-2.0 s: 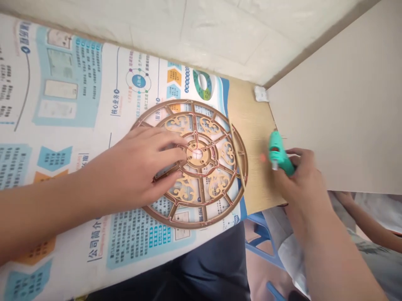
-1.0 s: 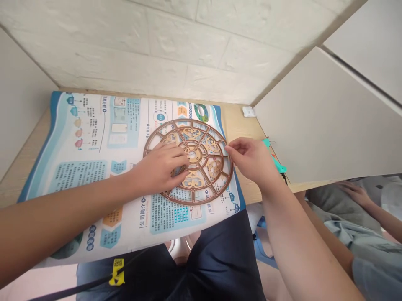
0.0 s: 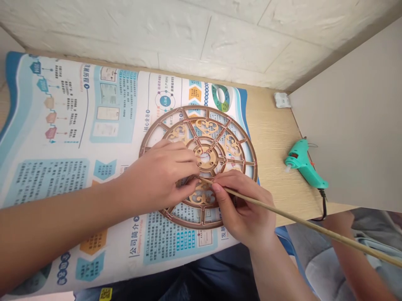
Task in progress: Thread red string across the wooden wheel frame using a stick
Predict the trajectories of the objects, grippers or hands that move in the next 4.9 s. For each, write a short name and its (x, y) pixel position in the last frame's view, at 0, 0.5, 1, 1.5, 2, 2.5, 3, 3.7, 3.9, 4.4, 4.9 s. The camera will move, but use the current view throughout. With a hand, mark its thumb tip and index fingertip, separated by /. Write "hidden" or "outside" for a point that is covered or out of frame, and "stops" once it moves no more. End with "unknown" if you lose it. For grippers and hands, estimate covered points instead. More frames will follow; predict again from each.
long thin wooden stick: (300, 221) (298, 238) (295, 235) (298, 237) (290, 226) (283, 231) (285, 204) (286, 203) (289, 201) (289, 204) (291, 205)
right hand: (214, 185)/(212, 189) (213, 187)/(211, 192) (218, 189)/(217, 194) (222, 186)/(220, 192) (212, 188)/(211, 192) (211, 188)/(210, 193) (212, 185)/(212, 188) (218, 184)/(218, 187) (222, 181)/(223, 188) stops

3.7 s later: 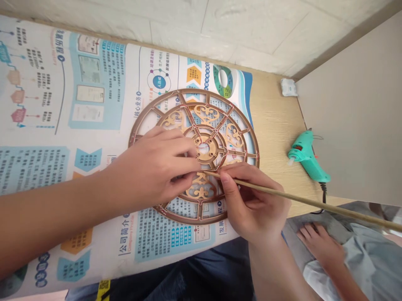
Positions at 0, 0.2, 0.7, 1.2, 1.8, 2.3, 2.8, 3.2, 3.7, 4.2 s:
long thin wooden stick: (303, 200) (306, 198) (306, 201) (308, 202) (313, 208) (310, 219) (313, 215) (330, 207) (324, 208) (320, 207)
left hand: (196, 169)/(191, 175) (195, 170)/(189, 177) (195, 170)/(193, 176) (195, 170)/(195, 177) (195, 171)/(203, 175) (196, 171)/(195, 176) (196, 171)/(196, 177) (194, 174)/(207, 174) (197, 175)/(211, 173) (197, 175)/(211, 172)
right hand: (219, 177)/(218, 180) (223, 174)/(224, 182) (223, 175)/(224, 181) (225, 174)/(226, 180) (223, 176)/(225, 182) (218, 178)/(219, 187) (221, 178)/(223, 185) (230, 170)/(233, 178) (230, 172)/(231, 181) (234, 173)/(236, 187)

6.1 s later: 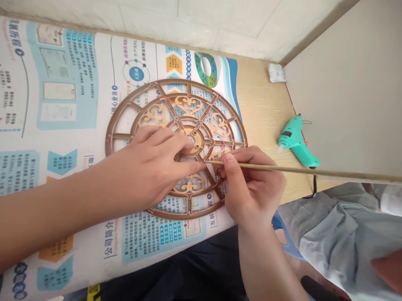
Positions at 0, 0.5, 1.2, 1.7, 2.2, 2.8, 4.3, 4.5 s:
long thin wooden stick: (303, 171) (314, 169) (315, 169) (317, 165) (311, 167) (298, 180) (281, 176) (279, 172)
left hand: (175, 170)/(199, 168) (176, 169)/(197, 167) (179, 167)/(200, 168) (181, 166)/(199, 168) (180, 165)/(196, 165) (179, 167)/(197, 167) (151, 123)/(143, 96) (148, 123)/(140, 96)
right hand: (226, 154)/(224, 169) (227, 154)/(224, 170) (226, 155)/(223, 171) (229, 152)/(226, 169) (225, 153)/(223, 169) (220, 160)/(224, 175) (214, 161)/(218, 175) (221, 158)/(221, 174)

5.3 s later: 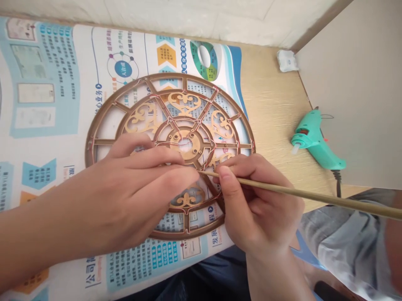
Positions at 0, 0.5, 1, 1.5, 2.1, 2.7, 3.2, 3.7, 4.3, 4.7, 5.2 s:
long thin wooden stick: (301, 194) (299, 195) (291, 193) (293, 189) (293, 184) (293, 185) (345, 176) hidden hidden hidden hidden
round wooden wheel frame with red string: (180, 149) (180, 148) (179, 148) (180, 148) (179, 147) (180, 148) (182, 150) (174, 143) (169, 139) (170, 137) (167, 137)
left hand: (171, 186)/(191, 180) (169, 191)/(181, 192) (170, 192)/(183, 192) (177, 190)/(189, 190) (176, 194)/(187, 193) (173, 195)/(196, 195) (129, 100)/(115, 89) (86, 98)/(142, 78) (114, 99)/(173, 111) (112, 100)/(170, 110) (111, 93)/(170, 116)
right hand: (220, 171)/(224, 188) (214, 170)/(220, 186) (218, 169)/(223, 186) (220, 168)/(224, 190) (231, 164)/(227, 181) (225, 166)/(225, 184) (230, 160)/(230, 186) (255, 155)/(249, 182) (246, 157)/(245, 182) (239, 159)/(236, 183) (227, 160)/(225, 183)

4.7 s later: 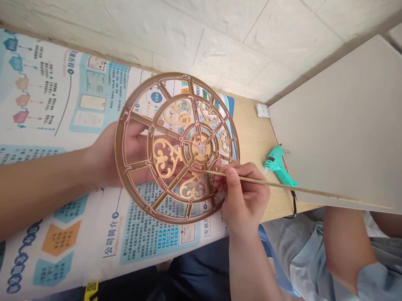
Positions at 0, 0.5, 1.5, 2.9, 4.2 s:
long thin wooden stick: (293, 188) (296, 191) (298, 189) (301, 193) (304, 195)
right hand: (230, 166)/(227, 181) (223, 167)/(220, 181) (238, 167)/(238, 182) (239, 166)/(235, 183) (232, 170)/(230, 186)

